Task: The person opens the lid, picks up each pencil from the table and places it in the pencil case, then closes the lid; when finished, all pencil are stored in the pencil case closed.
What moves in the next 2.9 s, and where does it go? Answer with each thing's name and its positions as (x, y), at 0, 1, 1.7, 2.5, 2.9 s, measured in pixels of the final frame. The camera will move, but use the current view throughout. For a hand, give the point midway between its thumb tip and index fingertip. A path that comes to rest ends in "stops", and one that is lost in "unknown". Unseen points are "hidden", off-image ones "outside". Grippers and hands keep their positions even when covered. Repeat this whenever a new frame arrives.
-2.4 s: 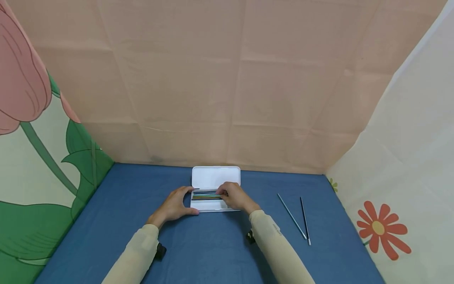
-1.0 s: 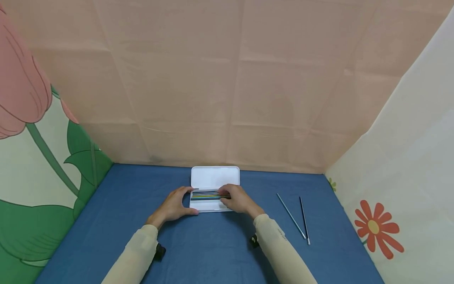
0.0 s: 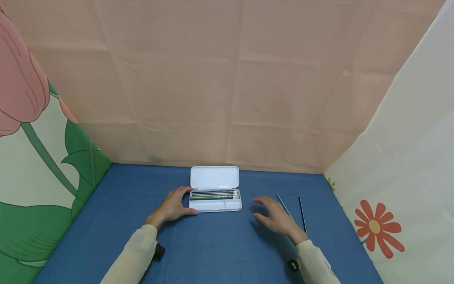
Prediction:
teal pencil: (289, 215) (290, 216) (281, 219) (262, 211) (249, 203)
right hand: (250, 208) (284, 215) (281, 223) (266, 215) (252, 206)

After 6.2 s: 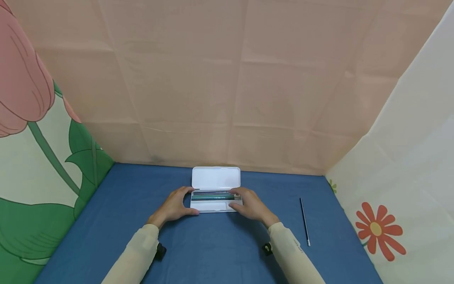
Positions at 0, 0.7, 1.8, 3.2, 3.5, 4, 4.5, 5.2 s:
dark blue pencil: (304, 222) (304, 222) (305, 222) (289, 218) (281, 213) (259, 206) (234, 195) (214, 192)
right hand: (227, 198) (256, 208) (299, 218) (293, 223) (285, 217) (263, 208) (242, 197) (224, 192)

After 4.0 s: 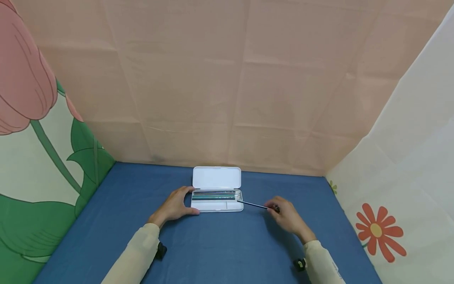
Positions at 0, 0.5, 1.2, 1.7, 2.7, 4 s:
dark blue pencil: (259, 206) (234, 195) (215, 191) stops
right hand: (263, 208) (242, 197) (225, 192) (219, 193) (216, 194) (238, 176)

